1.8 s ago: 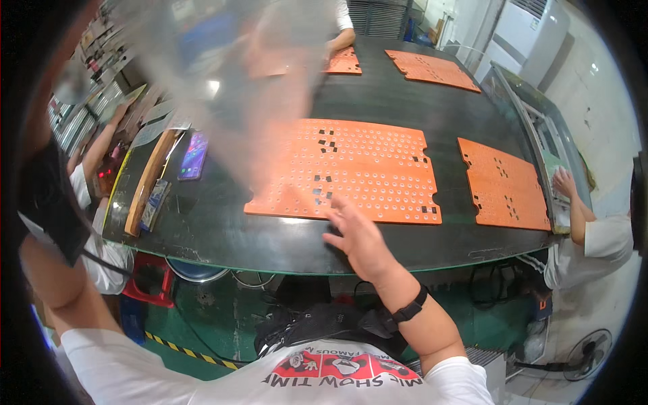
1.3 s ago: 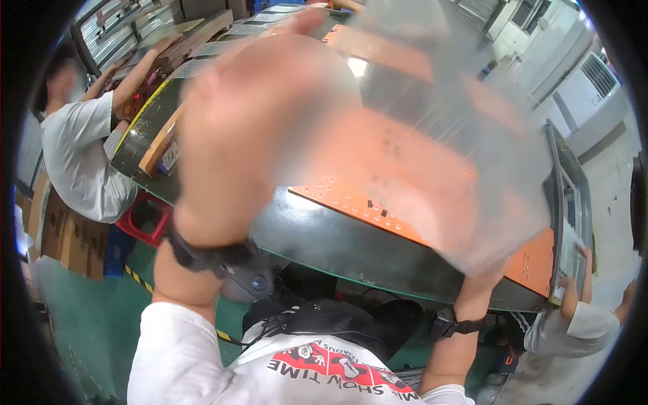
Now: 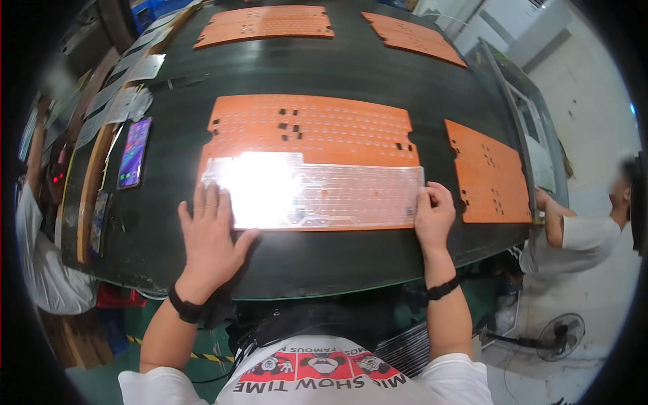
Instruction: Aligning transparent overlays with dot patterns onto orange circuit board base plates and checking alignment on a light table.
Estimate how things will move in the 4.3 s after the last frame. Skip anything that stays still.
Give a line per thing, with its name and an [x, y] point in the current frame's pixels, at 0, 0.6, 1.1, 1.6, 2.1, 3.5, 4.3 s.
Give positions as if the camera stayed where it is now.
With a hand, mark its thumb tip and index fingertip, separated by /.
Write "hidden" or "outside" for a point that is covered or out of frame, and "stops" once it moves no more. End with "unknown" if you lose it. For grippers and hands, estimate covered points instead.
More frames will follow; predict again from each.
transparent dotted overlay sheet: hidden hidden [61, 179] [61, 179] [76, 159] outside [306, 127]
left hand: [249, 231]/[222, 192] [251, 229]/[222, 190] [177, 195]/[160, 178] [116, 166]/[91, 150] [110, 169]/[108, 165] unknown
right hand: [423, 191]/[423, 192] [418, 193]/[423, 185] [405, 217]/[412, 194] [413, 215]/[431, 185] [404, 220]/[422, 197] [473, 111]/[461, 107] [425, 133]/[419, 135]

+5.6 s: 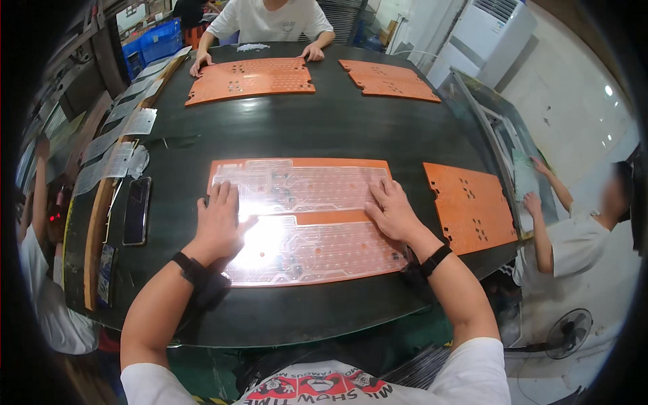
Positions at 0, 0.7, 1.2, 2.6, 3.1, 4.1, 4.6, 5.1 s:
transparent dotted overlay sheet: [316, 251] [316, 251] [316, 251] [316, 251] [316, 251] [316, 251] [316, 251] [328, 272]
transparent dotted overlay sheet: [302, 188] [304, 195] [310, 222] stops
left hand: [251, 220]/[231, 187] [250, 237]/[230, 198] [284, 259]/[263, 211] [375, 250]/[360, 209] [298, 248]/[292, 202] [387, 293]/[361, 250] [272, 301]/[234, 256] [224, 326]/[193, 297]
right hand: [368, 207]/[371, 185] [363, 218]/[372, 191] [356, 219]/[374, 195] [362, 233]/[379, 196] [361, 229]/[382, 194] [379, 269]/[400, 232] [393, 261]/[411, 223] [233, 299]/[251, 294]

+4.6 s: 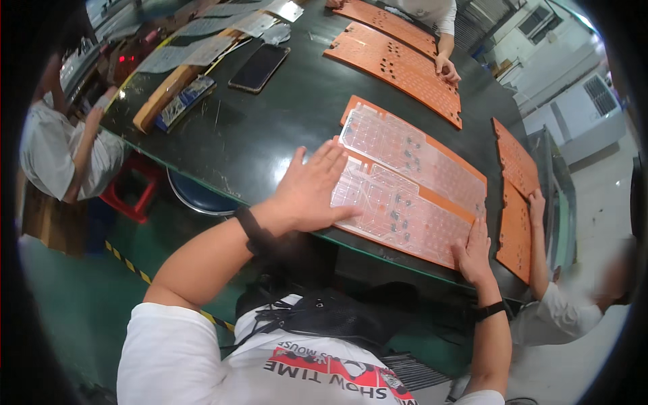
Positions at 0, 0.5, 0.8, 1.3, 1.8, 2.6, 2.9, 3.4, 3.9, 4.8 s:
transparent dotted overlay sheet: [400, 213] [401, 207] [430, 195] [547, 247] [481, 396] [376, 391] [388, 397] hidden hidden hidden
transparent dotted overlay sheet: [417, 159] [417, 159] [417, 159] [417, 159] [417, 159] [417, 159] [417, 159] [417, 159] [419, 161] [556, 195]
left hand: [355, 210]/[342, 152] [305, 205]/[283, 164] [369, 267]/[364, 230] [497, 338]/[490, 333] [452, 389]/[467, 389] [398, 366]/[403, 372] [406, 338]/[421, 338] [394, 336]/[404, 333] [390, 351]/[380, 329] [543, 310]/[547, 303]
right hand: [452, 238]/[477, 216] [322, 188]/[338, 194] [455, 168]/[453, 178] [620, 233]/[618, 242] outside [320, 395]/[321, 391] [345, 400]/[345, 397] [445, 361]/[444, 357] [343, 139]/[357, 143] [621, 188]/[620, 193]

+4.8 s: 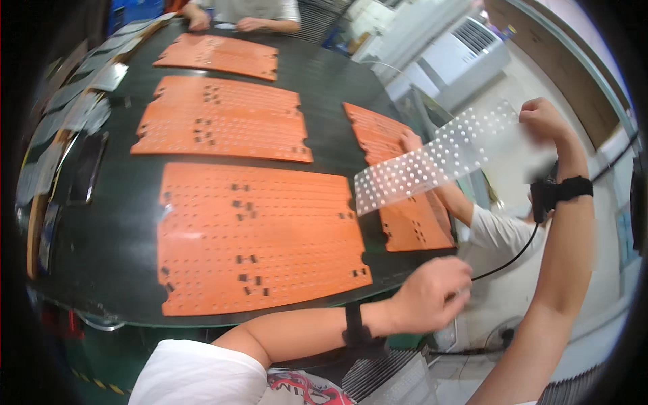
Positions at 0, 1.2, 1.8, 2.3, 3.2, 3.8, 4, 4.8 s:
transparent dotted overlay sheet: [440, 157] outside outside outside hidden hidden hidden hidden
orange perforated base plate: [261, 235] [261, 235] [261, 235] [261, 235] [261, 235] [261, 235] [248, 228] [376, 215]
wire rack shelf with white liner: outside outside outside outside outside [457, 404] hidden hidden
left hand: [463, 295]/[465, 286] outside outside/[310, 402] outside outside outside/[368, 399] [318, 370]/[326, 342] [145, 159]/[130, 134]
right hand: [524, 124]/[524, 130] outside outside unknown

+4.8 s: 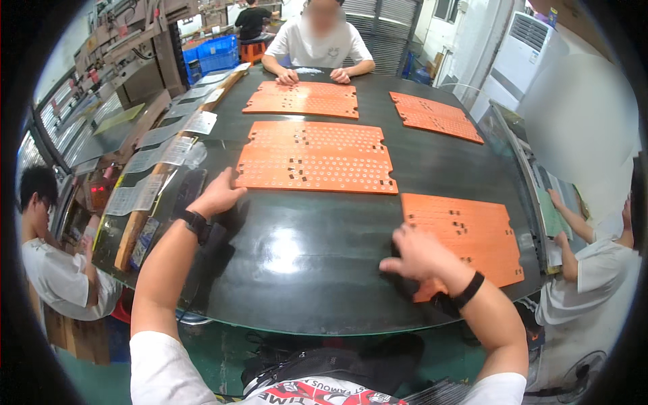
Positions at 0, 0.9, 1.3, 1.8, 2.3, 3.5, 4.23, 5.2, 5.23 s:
transparent dotted overlay sheet: [135, 195] [125, 202] [122, 164] [417, 128] [345, 250] [343, 257] [337, 253] [340, 261] [340, 261]
orange perforated base plate: [464, 243] [504, 236] stops
orange perforated base plate: [316, 156] [352, 225] [343, 229] stops
left hand: [244, 192]/[229, 171] [162, 196]/[160, 192] [109, 169]/[110, 169] [136, 75]/[136, 70] [240, 235]/[241, 238] [288, 284]/[271, 245] [300, 287]/[277, 247] [243, 235]/[237, 216] [226, 215]/[221, 201]
right hand: [380, 264]/[393, 234] [422, 295]/[445, 267] [392, 292]/[418, 266] [420, 254]/[396, 244] [467, 252]/[459, 249] [435, 259]/[434, 260] [417, 279]/[421, 256] [421, 281]/[445, 253] [428, 281]/[451, 253]

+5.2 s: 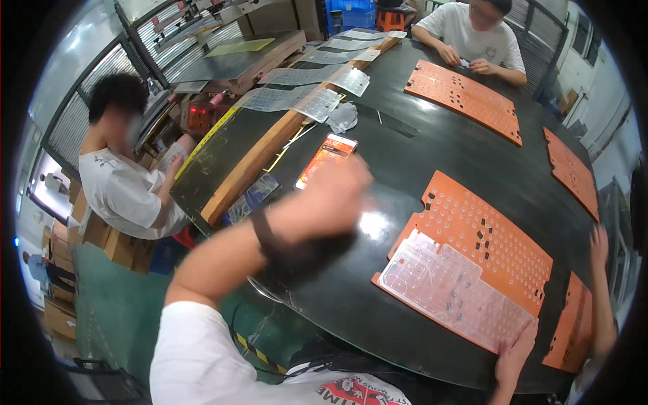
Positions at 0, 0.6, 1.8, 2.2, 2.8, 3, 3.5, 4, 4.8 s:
transparent dotted overlay sheet: [292, 100] [278, 99] [304, 70] [565, 168] [549, 194] [509, 235] [485, 239] stops
left hand: [365, 205]/[363, 187] [315, 112]/[321, 86] [287, 60]/[284, 63] unknown
right hand: [506, 338]/[534, 321] [503, 341]/[531, 325] [503, 339]/[529, 323] [508, 305]/[513, 281] [564, 291]/[556, 284] [571, 274]/[559, 277] [546, 268]/[541, 268] [536, 270]/[536, 269] [541, 275]/[547, 269]

